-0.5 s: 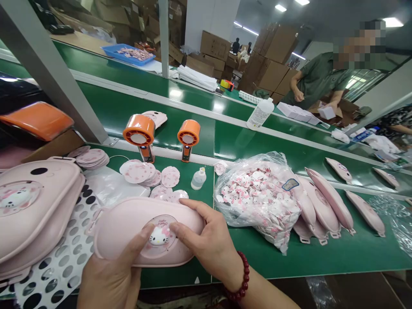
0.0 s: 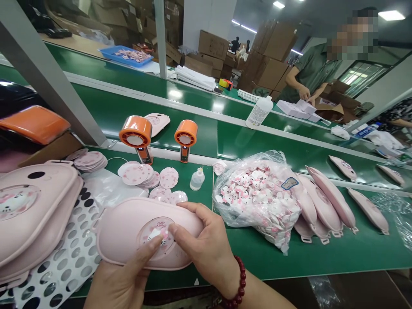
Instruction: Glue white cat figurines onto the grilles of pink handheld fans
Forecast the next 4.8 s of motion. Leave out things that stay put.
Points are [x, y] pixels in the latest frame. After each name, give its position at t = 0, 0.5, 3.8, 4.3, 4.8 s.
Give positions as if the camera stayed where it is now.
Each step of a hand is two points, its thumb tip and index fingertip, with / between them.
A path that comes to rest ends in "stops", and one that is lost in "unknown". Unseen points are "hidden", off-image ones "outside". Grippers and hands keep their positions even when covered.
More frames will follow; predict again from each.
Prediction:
pink oval plastic shell: [149, 233] [154, 230] [201, 117] stops
crumpled white tissue: hidden hidden [193, 175] [208, 120] [198, 171]
left hand: [166, 233]/[146, 209] [163, 240]/[143, 208] [202, 172]/[197, 182] [204, 173]/[203, 169] unknown
right hand: [171, 229]/[174, 209] [173, 227]/[176, 205] [199, 171]/[200, 172] [209, 129]/[211, 134] [204, 172]/[205, 169]

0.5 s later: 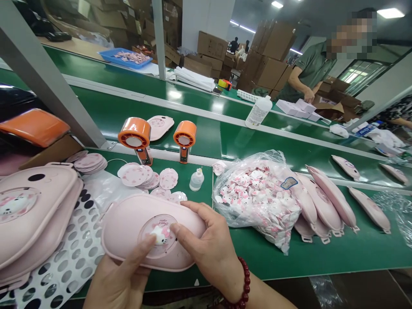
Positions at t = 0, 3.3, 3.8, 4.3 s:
pink oval plastic shell: [153, 232] [199, 118] stops
crumpled white tissue: hidden [193, 176] [206, 121] [197, 172]
left hand: [162, 241]/[143, 210] [201, 172]/[197, 183] [204, 174]/[202, 170] unknown
right hand: [172, 228]/[176, 206] [198, 172]/[199, 173] [207, 130]/[210, 135] [203, 172]/[204, 170]

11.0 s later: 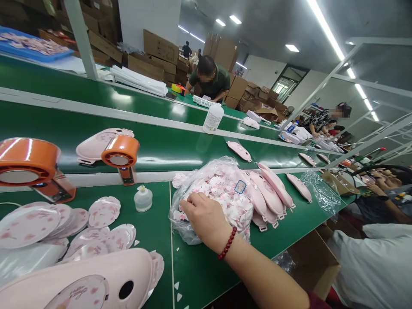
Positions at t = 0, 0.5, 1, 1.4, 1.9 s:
white cat figurine: hidden [159, 236] outside outside outside
right hand: [184, 211]/[182, 211] [160, 233]/[154, 233] outside outside [110, 308]/[119, 267]

